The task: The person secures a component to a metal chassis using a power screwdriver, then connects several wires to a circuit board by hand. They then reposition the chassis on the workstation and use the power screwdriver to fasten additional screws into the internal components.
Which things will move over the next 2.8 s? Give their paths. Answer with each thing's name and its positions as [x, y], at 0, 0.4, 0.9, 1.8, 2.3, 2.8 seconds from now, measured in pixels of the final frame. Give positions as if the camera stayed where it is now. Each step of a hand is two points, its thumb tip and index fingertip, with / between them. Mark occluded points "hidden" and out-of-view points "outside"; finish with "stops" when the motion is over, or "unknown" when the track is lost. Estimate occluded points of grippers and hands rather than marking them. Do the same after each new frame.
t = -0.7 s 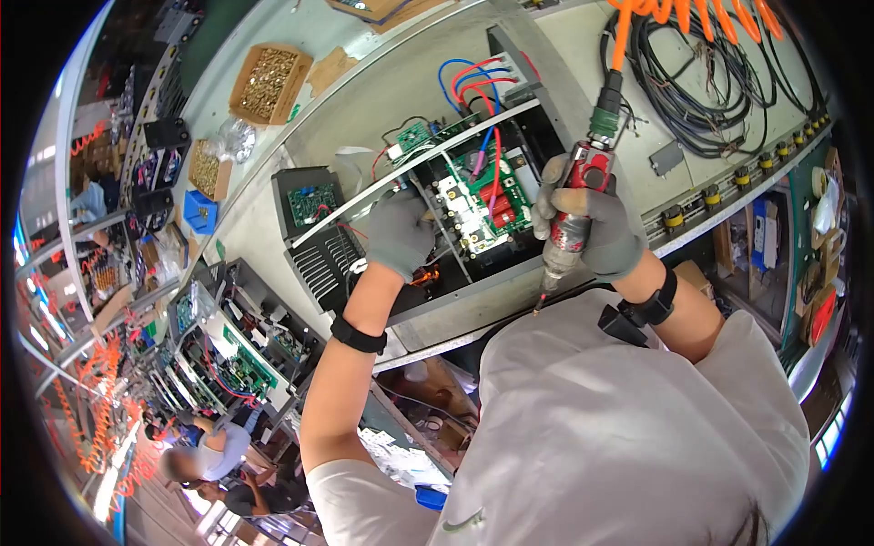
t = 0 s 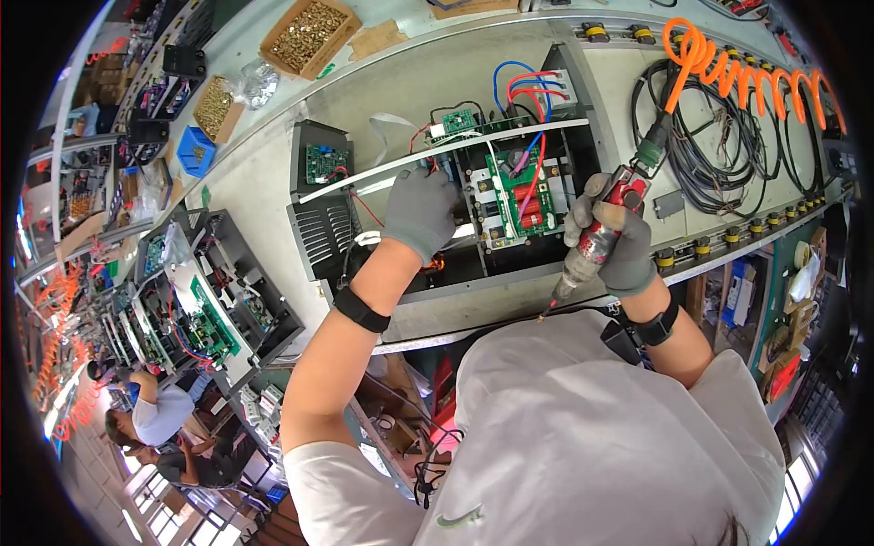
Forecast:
red power screwdriver: [608, 216] [603, 226] [537, 89] [446, 126] [450, 131] [481, 145]
left hand: [446, 213]/[447, 201] [445, 209]/[450, 200] [451, 210]/[453, 196] [453, 203]/[456, 176] stops
right hand: [605, 210]/[593, 195] [603, 210]/[592, 193] [496, 100]/[492, 70] [413, 175]/[407, 134] [409, 174]/[408, 130] [433, 175]/[431, 137]

